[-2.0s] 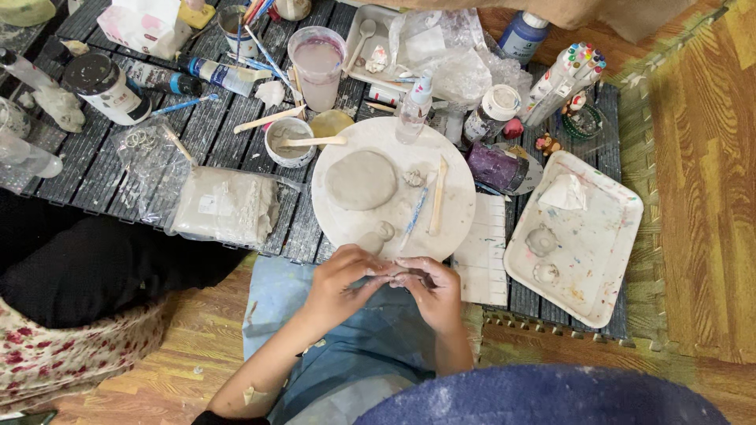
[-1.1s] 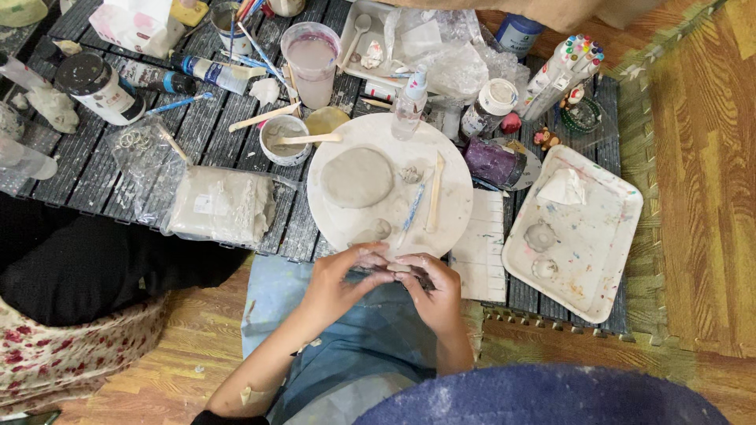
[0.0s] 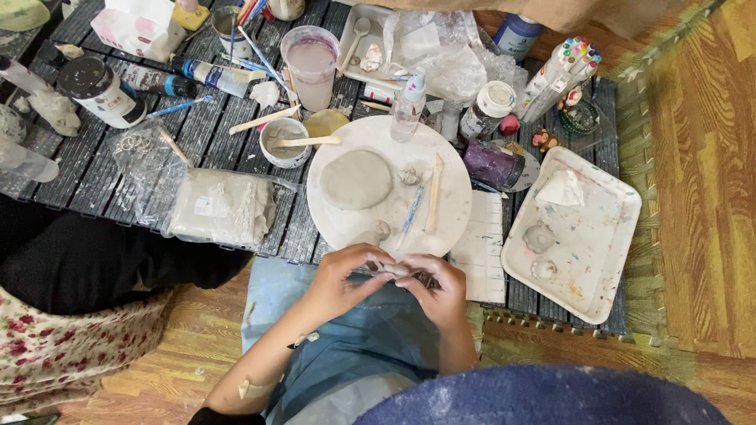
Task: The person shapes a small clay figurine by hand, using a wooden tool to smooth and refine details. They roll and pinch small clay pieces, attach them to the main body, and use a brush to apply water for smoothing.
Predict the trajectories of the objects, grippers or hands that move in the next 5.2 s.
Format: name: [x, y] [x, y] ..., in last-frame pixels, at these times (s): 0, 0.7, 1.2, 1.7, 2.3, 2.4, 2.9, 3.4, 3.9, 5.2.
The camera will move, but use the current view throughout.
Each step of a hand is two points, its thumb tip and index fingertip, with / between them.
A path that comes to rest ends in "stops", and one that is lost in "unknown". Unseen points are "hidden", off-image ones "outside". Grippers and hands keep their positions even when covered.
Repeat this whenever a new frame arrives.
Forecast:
small flat clay piece: [396, 269] [393, 271] [397, 276] [395, 274] [395, 270] [395, 271] [373, 259] [307, 252] [286, 245] [315, 260]
blue paintbrush: hidden hidden hidden hidden hidden hidden hidden hidden [397, 65] [364, 221]
left hand: [387, 278]/[389, 261] [389, 283]/[392, 267] [390, 291]/[392, 273] [383, 282]/[388, 268] [388, 278]/[392, 260] [386, 278]/[392, 260] [365, 265]/[371, 251] [305, 257]/[310, 243] [281, 248]/[286, 232] [312, 261]/[315, 250]
right hand: [400, 278]/[411, 261] [405, 279]/[411, 272] [409, 275]/[411, 268] [402, 274]/[400, 263] [405, 274]/[403, 265] [404, 274]/[403, 264] [385, 267]/[400, 252] [338, 80]/[353, 65] [428, 48]/[422, 39] [429, 159]/[414, 176]

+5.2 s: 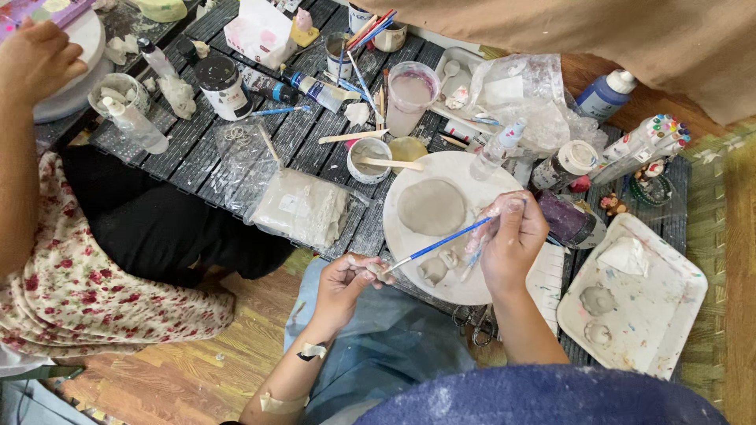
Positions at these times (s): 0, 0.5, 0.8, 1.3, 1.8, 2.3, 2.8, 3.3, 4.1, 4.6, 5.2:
small flat clay piece: [377, 272] [377, 267] [377, 268] [371, 264] [375, 263] [377, 262] [385, 271] [395, 270] [398, 268] [400, 278] [404, 278]
blue paintbrush: [439, 243] [453, 262] [457, 266] [447, 269] [453, 270] [468, 234] [439, 240] [451, 243] [465, 254] [480, 267] [475, 276]
left hand: [373, 272]/[378, 263] [373, 272]/[377, 260] [372, 271]/[376, 259] [365, 268]/[370, 256] [370, 269]/[375, 254] [371, 270]/[373, 255] [376, 279]/[372, 267] [385, 280]/[384, 267] [383, 278]/[390, 256] [393, 287]/[397, 274] [398, 287]/[401, 270]
right hand: [515, 197]/[495, 211] [480, 260]/[471, 257] [469, 258]/[459, 261] [456, 265]/[447, 263] [468, 273]/[455, 264] [480, 253]/[469, 244] [398, 275]/[423, 271] [404, 276]/[423, 274] [410, 273]/[441, 281] [405, 281]/[439, 295] [416, 280]/[443, 289]

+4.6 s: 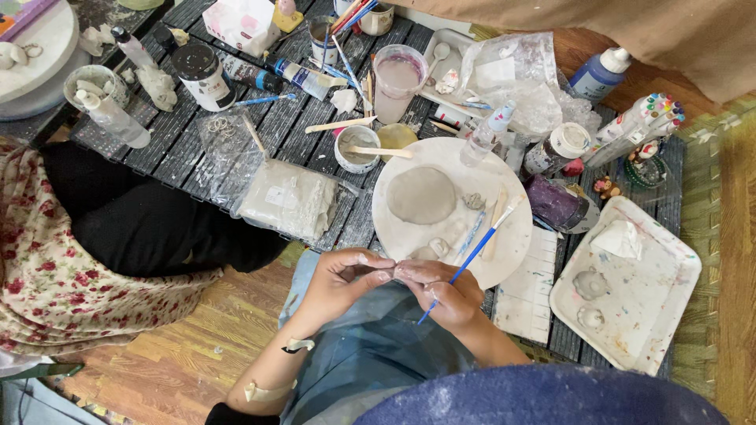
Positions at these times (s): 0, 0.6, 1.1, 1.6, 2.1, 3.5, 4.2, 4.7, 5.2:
small flat clay piece: [391, 270] [394, 270] [399, 271] [399, 271] [397, 269] [395, 268] [385, 270] [322, 257] [323, 261]
blue paintbrush: [471, 257] [466, 267] [447, 248] [442, 248] [456, 248] [434, 245] [451, 241] [458, 131] hidden
left hand: [385, 279]/[388, 266] [389, 279]/[391, 262] [388, 281]/[386, 271] [385, 284]/[385, 272] [387, 282]/[389, 267] [385, 277]/[380, 272] [379, 277]/[375, 265] [326, 261]/[328, 251] [332, 266]/[325, 254]
right hand: [396, 274]/[430, 287] [407, 272]/[434, 281] [407, 279]/[434, 272] [409, 276]/[433, 275] [409, 277]/[431, 272] [409, 265]/[432, 271] [408, 262]/[435, 263] [491, 131]/[459, 135] [413, 130]/[437, 109]

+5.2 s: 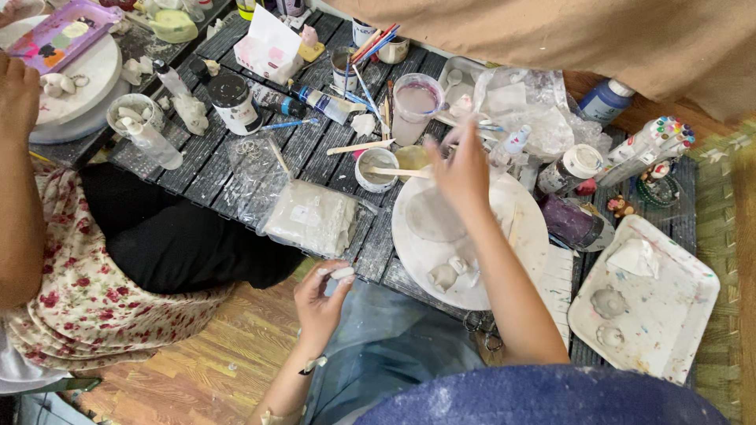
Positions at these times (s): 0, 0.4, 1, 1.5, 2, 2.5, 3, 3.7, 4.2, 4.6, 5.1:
small flat clay piece: [343, 273] [398, 287] [425, 300] [430, 305] [457, 313] [486, 279] [469, 280] [471, 284] [476, 285] [479, 285] [495, 290]
clay figurine body: [442, 276] [442, 276] [442, 276] [442, 276] [442, 276] [442, 276] [431, 287] [435, 291] stops
small clay ball: [458, 264] [458, 264] [458, 264] [458, 264] [458, 264] [460, 266] [453, 277] [455, 282] [458, 285] [459, 288] [474, 270]
left hand: [351, 277]/[345, 265] [398, 295]/[397, 279] [419, 312]/[419, 293] [430, 315]/[429, 296] [440, 321]/[439, 293] [451, 290]/[446, 260] [442, 301]/[442, 273] [441, 308]/[445, 278] [439, 311]/[450, 281] stops
right hand: [430, 148]/[452, 129] [408, 288]/[396, 272] [434, 302]/[430, 294] [441, 305]/[434, 299] [456, 314]/[460, 304] [483, 286]/[488, 276] [453, 289]/[465, 262] [459, 293]/[470, 265] [464, 296]/[472, 269] [463, 299]/[474, 268] [463, 278]/[485, 257]

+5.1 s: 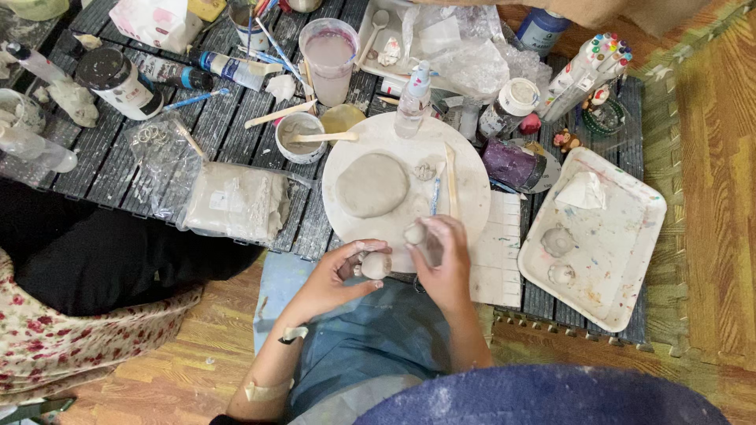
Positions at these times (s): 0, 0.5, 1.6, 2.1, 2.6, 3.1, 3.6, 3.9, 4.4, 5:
small flat clay piece: [439, 250] [457, 253] [418, 257] [413, 253] [409, 257] [418, 254] [408, 256] [409, 258] [405, 260] [321, 245]
clay figurine body: [374, 266] [383, 261] [388, 258] [387, 256] [387, 257] [387, 254] [387, 256] [388, 256] [383, 257] [306, 245]
left hand: [379, 288]/[387, 248] [397, 276]/[390, 243] [399, 267]/[388, 242] [400, 266]/[388, 240] [397, 266]/[386, 238] [397, 263]/[385, 238] [397, 263]/[386, 238] [396, 265]/[386, 238] [395, 264]/[382, 240] [323, 254]/[298, 228]
right hand: [406, 243]/[423, 218] [462, 257]/[472, 238] [415, 260]/[419, 248] [412, 259]/[415, 245] [407, 258]/[408, 252] [418, 258]/[420, 247] [409, 258]/[410, 249] [403, 261]/[407, 246] [404, 266]/[413, 255] [438, 170]/[446, 153]

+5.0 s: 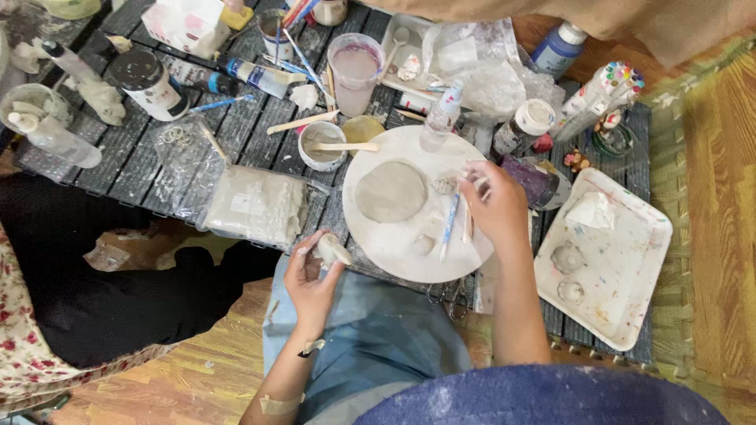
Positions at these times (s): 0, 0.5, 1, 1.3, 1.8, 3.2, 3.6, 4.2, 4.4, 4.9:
small flat clay piece: [340, 251] [317, 253] [335, 256] [321, 260] [324, 267] [404, 263] [409, 273] [415, 277] stops
clay figurine body: [326, 250] [304, 254] [322, 254] [306, 257] [311, 264] [381, 262] [389, 273] [394, 278] stops
small clear spray bottle: [441, 119] [441, 119] [464, 100] [347, 231] [339, 250] [447, 128] stops
left hand: [341, 260]/[319, 234] [320, 263]/[297, 237] [336, 264]/[320, 234] [323, 267]/[306, 236] [327, 274]/[313, 241] [392, 264]/[377, 242] [399, 279]/[384, 258] [403, 284]/[393, 263] stops
right hand: [459, 183]/[468, 168] [363, 147]/[361, 124] [445, 109]/[470, 77] [364, 241]/[318, 239] [372, 256]/[322, 251] [435, 250]/[437, 226] [415, 276]/[420, 267] stops

